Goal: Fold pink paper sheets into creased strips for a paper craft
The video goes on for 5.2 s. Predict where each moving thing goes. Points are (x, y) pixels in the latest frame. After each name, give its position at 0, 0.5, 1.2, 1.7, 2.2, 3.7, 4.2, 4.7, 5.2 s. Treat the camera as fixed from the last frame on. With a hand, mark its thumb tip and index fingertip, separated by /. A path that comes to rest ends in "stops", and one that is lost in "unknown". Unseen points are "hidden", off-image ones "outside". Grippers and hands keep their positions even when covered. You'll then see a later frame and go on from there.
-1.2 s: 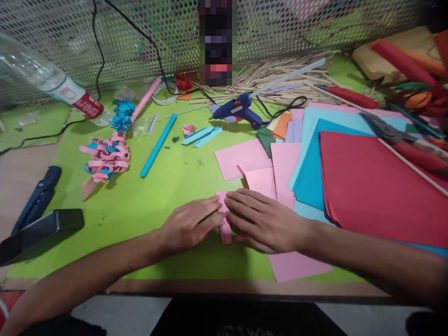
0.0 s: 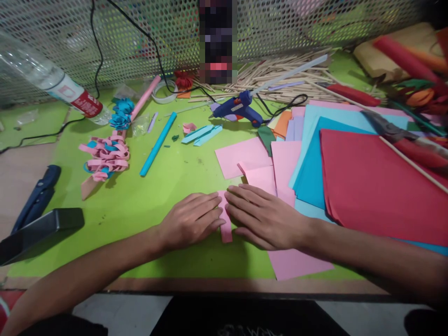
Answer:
left hand: (223, 220)/(225, 211) (223, 221)/(225, 211) (222, 222)/(225, 212) (221, 231)/(225, 225) (220, 238)/(222, 233) (222, 239)/(223, 223) (216, 225)/(221, 214) (216, 219)/(219, 206) (219, 248)/(219, 231)
right hand: (236, 233)/(226, 209) (235, 229)/(224, 209) (236, 224)/(226, 212) (233, 220)/(224, 211) (234, 221)/(225, 211) (227, 226)/(226, 219) stops

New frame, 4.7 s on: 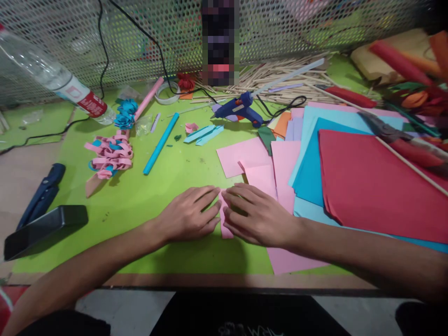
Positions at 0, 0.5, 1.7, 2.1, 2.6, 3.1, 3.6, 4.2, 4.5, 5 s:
left hand: (218, 216)/(220, 203) (221, 244)/(220, 228) (224, 228)/(222, 213) (223, 226)/(222, 211) (222, 227)/(222, 211) (221, 228)/(221, 213) (221, 230)/(223, 213) (223, 233)/(223, 210) (222, 241)/(217, 212) (222, 234)/(224, 203)
right hand: (228, 222)/(227, 215) (229, 223)/(227, 215) (234, 222)/(228, 214) (236, 225)/(230, 219) (237, 230)/(232, 224) (237, 231)/(233, 226) (236, 236)/(234, 229) (234, 234)/(222, 222) stops

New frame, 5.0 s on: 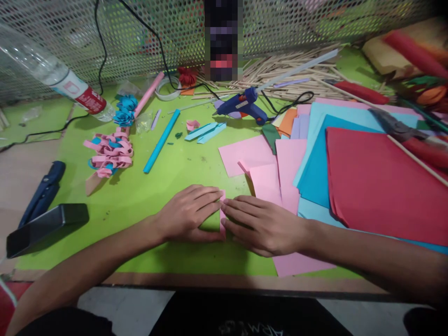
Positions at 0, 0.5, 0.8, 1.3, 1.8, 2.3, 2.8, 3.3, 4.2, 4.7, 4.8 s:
folded pink paper strip: (223, 216) (223, 217) (222, 217) (219, 217) (216, 215) (218, 212) (211, 186) (219, 194) (215, 190) (211, 190) (209, 187)
folded pink paper strip: (243, 167) (243, 167) (243, 167) (243, 167) (254, 176) (249, 169) (229, 196) (227, 202) (222, 193) (224, 190) (225, 186)
large pink paper sheet: (295, 261) (295, 261) (295, 261) (295, 261) (304, 255) (314, 241) (305, 260) stops
left hand: (224, 234)/(225, 203) (224, 235)/(227, 201) (224, 236)/(228, 201) (219, 214)/(224, 201) (216, 216)/(215, 209) (216, 214)/(219, 209) (213, 188)/(209, 184) (227, 207)/(223, 202) (221, 204)/(219, 194) (218, 199)/(212, 189) (213, 194)/(210, 185)
right hand: (236, 237)/(223, 221) (237, 240)/(223, 225) (235, 241)/(229, 230) (237, 237)/(236, 228) (252, 213)/(256, 211) (255, 170)/(264, 176) (228, 193)/(230, 201) (224, 202)/(234, 210) (230, 196)/(225, 194) (233, 192)/(228, 189) (236, 187)/(230, 186)

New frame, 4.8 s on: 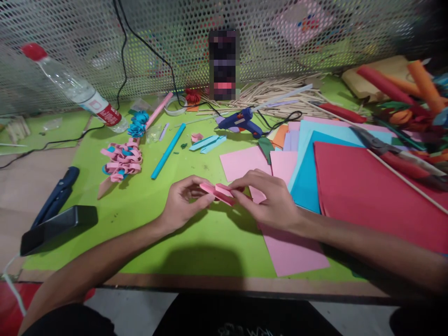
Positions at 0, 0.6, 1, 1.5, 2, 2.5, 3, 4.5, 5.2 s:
folded pink paper strip: (211, 191) (202, 182) (217, 190) (218, 196) (204, 189) (204, 191) (205, 191) (208, 197) (208, 199)
folded pink paper strip: (225, 191) (238, 178) (241, 172) (240, 173) (235, 197) (235, 201) (230, 202) (232, 213) (232, 213)
left hand: (215, 198)/(212, 189) (202, 177)/(197, 168) (207, 187)/(204, 176) (216, 201)/(220, 198) (204, 196)/(200, 194) (202, 197)/(200, 195) (202, 198)/(202, 196) (205, 203)/(205, 199) (206, 205)/(206, 201)
right hand: (235, 192)/(230, 190) (239, 178)/(234, 175) (242, 170)/(239, 168) (241, 173)/(238, 170) (241, 192)/(228, 193) (237, 207)/(224, 199) (255, 216)/(233, 214) (256, 236)/(239, 217) (264, 232)/(239, 215)

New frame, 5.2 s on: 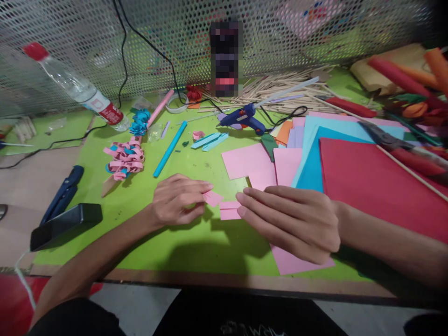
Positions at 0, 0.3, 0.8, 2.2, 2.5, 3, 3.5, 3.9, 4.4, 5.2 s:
folded pink paper strip: (210, 197) (210, 197) (211, 199) (214, 201) (216, 202) (215, 206) (216, 207) stops
left hand: (208, 203)/(207, 199) (208, 203)/(207, 199) (207, 204)/(208, 200) (212, 209)/(212, 204) (213, 209)/(215, 204) (214, 214)/(215, 209) (215, 217)/(217, 211) (216, 216)/(218, 213) (217, 216)/(220, 216) (218, 212)/(225, 210)
right hand: (266, 231)/(240, 214) (264, 233)/(242, 215) (263, 230)/(242, 214) (254, 220)/(238, 204) (252, 218)/(238, 206) (257, 221)/(237, 207) (255, 225)/(237, 209) (260, 222)/(238, 209) (246, 207)/(238, 205) (250, 210)/(236, 207)

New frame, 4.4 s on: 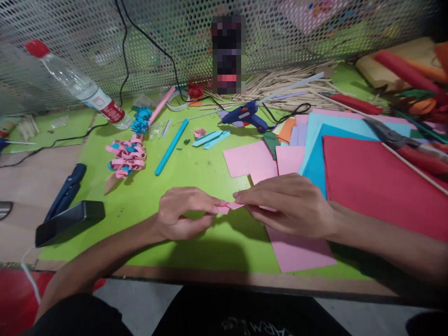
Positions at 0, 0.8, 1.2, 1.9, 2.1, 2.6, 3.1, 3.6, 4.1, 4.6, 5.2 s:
left hand: (219, 214)/(222, 213) (220, 210)/(227, 207) (217, 209)/(222, 205) (217, 206)/(220, 204) (217, 205)/(219, 204) (217, 206)/(219, 204) (217, 206)/(220, 204) (217, 207)/(221, 203) (218, 209)/(225, 202) stops
right hand: (249, 204)/(241, 203) (253, 208)/(238, 205) (252, 214)/(238, 208) (257, 218)/(236, 203) (256, 214)/(237, 202) (255, 210)/(237, 200) (250, 209)/(237, 202) (251, 207)/(238, 201) (250, 212)/(238, 206) (253, 213)/(239, 203) (253, 219)/(236, 202)

